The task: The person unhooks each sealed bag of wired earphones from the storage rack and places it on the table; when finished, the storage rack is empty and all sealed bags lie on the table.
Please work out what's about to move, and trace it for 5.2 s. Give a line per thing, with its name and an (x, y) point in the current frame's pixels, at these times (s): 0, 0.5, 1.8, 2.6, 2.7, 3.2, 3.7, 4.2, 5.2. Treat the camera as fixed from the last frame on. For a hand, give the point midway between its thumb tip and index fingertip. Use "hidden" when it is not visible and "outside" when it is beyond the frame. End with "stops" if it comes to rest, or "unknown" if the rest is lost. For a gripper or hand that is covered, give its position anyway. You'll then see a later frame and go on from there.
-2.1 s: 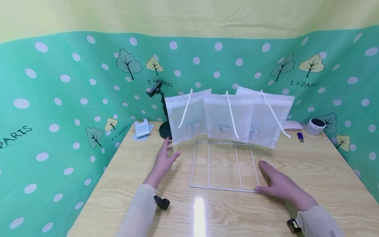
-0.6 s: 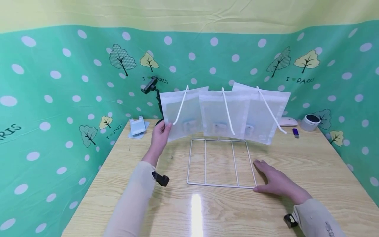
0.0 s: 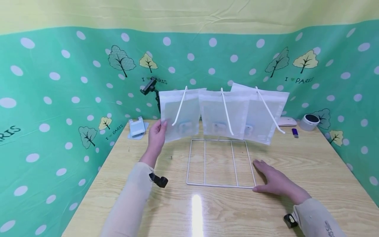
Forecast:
white sealed earphone bag: (182, 115) (180, 117) (174, 125) (171, 133) (172, 135) (178, 144) (173, 149) (148, 142) (162, 158)
left hand: (164, 120) (162, 122) (156, 133) (151, 142) (151, 144) (155, 148) (147, 155) (124, 151) (142, 157)

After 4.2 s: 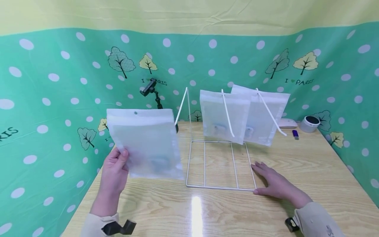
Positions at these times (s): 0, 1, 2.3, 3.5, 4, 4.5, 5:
white sealed earphone bag: (147, 144) (163, 160) (169, 166) stops
left hand: (123, 152) (141, 159) (148, 161) (175, 142) (180, 141) (194, 133) (200, 122)

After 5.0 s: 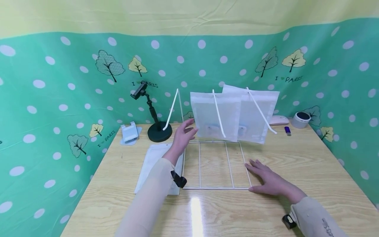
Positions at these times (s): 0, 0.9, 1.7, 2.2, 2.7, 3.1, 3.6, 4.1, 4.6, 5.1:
white sealed earphone bag: (216, 117) (217, 117) (217, 122) (217, 127) (216, 132) (218, 137) (220, 147) (222, 157) (222, 160) (188, 158)
left hand: (193, 123) (201, 123) (199, 128) (197, 133) (195, 138) (196, 143) (196, 152) (196, 162) (191, 166) (159, 161)

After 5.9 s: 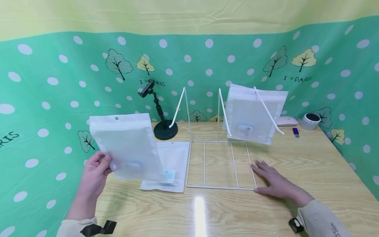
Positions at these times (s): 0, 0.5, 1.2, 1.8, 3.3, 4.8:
white sealed earphone bag: (127, 147) (122, 152) (124, 162) (126, 169) stops
left hand: (107, 156) (99, 159) unknown

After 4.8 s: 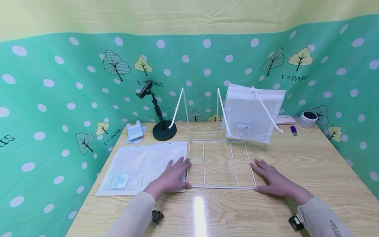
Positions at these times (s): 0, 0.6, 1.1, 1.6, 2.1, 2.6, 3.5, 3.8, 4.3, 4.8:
white sealed earphone bag: (254, 115) (254, 115) (254, 115) (254, 115) (254, 115) (254, 117) (255, 118) (257, 119) (260, 125) (264, 133)

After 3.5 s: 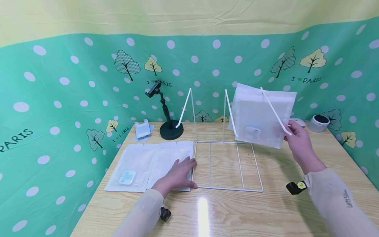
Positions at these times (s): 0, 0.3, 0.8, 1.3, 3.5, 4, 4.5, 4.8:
white sealed earphone bag: (264, 120) (265, 121) (269, 127) (272, 135) (325, 148) (320, 155) (315, 161) (310, 163)
right hand: (282, 125) (285, 125) (290, 131) (294, 135) (345, 148) unknown

